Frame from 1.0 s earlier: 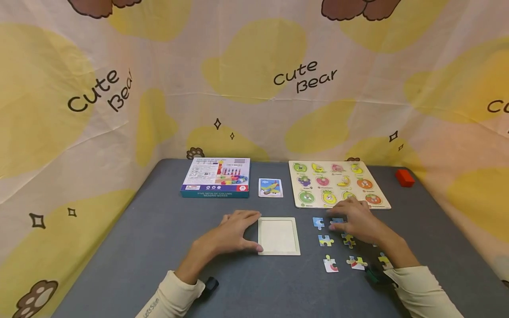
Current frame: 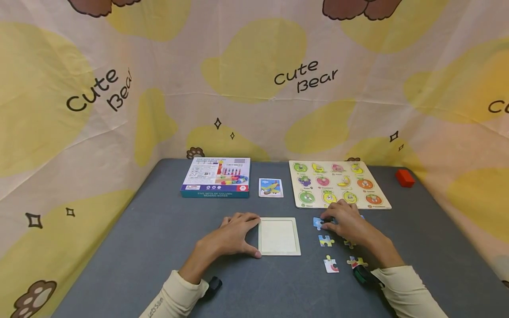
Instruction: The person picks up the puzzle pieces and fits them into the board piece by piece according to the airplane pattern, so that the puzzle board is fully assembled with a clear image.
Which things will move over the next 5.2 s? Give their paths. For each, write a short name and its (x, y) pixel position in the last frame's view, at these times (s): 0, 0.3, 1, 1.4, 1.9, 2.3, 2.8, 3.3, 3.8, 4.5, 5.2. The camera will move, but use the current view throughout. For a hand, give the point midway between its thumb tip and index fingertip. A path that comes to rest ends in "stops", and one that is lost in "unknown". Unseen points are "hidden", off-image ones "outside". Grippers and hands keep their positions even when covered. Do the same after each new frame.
blue sky corner puzzle piece: (317, 223) (317, 222) (289, 225) (274, 226) (266, 226) stops
right hand: (318, 225) (318, 224) (290, 226) (275, 227) (266, 227) (266, 226) (266, 227) (265, 227) (267, 225) (281, 225) (323, 223)

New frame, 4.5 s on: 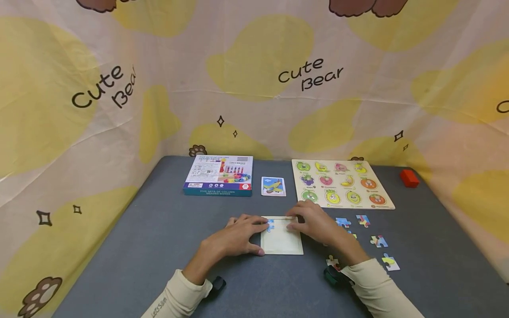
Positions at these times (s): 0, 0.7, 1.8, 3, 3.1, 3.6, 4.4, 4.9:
blue sky edge puzzle piece: (343, 222) (343, 222) (342, 222) (313, 222) (308, 222) (287, 222) (277, 223) (277, 223)
right hand: (284, 223) (325, 222) (336, 225) (309, 225) (304, 225) (284, 224) (275, 225) (275, 225)

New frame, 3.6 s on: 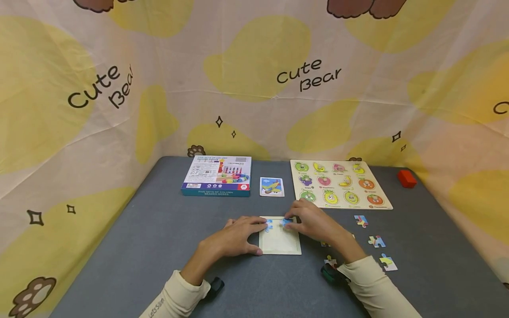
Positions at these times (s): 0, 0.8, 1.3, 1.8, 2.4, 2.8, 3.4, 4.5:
blue sky edge puzzle piece: (285, 223) (275, 224) stops
right hand: (282, 225) (273, 226) (273, 226) (273, 226) (276, 224) (276, 224) (277, 222) (338, 221)

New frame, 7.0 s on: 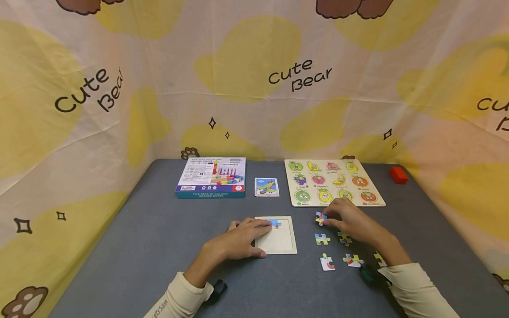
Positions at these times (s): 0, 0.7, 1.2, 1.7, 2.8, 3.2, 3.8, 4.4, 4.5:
blue and red corner puzzle piece: (321, 218) (292, 221) (285, 225) stops
right hand: (321, 221) (292, 223) (284, 226) (283, 226) (279, 227) (279, 227) (278, 227) (299, 230) (305, 231)

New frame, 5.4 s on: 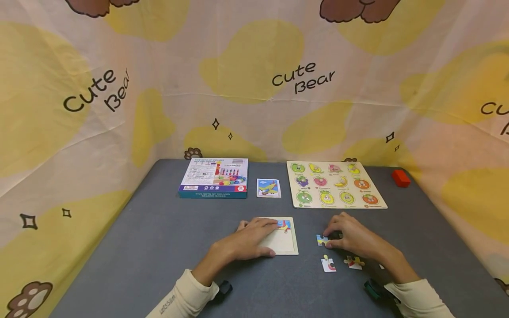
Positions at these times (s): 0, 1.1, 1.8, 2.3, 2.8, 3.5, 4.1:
blue and yellow edge puzzle piece: (323, 240) (300, 234) (273, 235) (267, 236) stops
left hand: (274, 240) (260, 239) (259, 238) (259, 238) (259, 238) (259, 240) (260, 246)
right hand: (322, 243) (299, 237) (273, 235) (266, 236) stops

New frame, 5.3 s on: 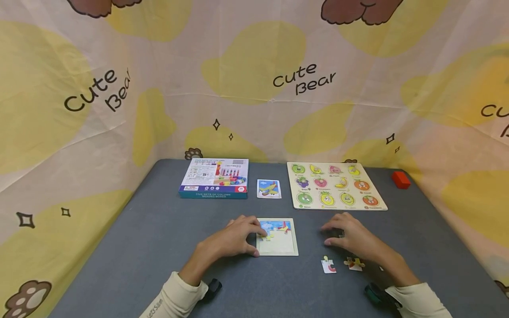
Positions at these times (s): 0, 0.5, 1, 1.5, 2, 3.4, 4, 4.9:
yellow and blue center puzzle piece: (345, 240) (345, 240) (346, 240) (347, 240) (335, 235) (277, 235) stops
right hand: (320, 238) (337, 241) (345, 244) (345, 245) (334, 240) (279, 237) (276, 237) (274, 237)

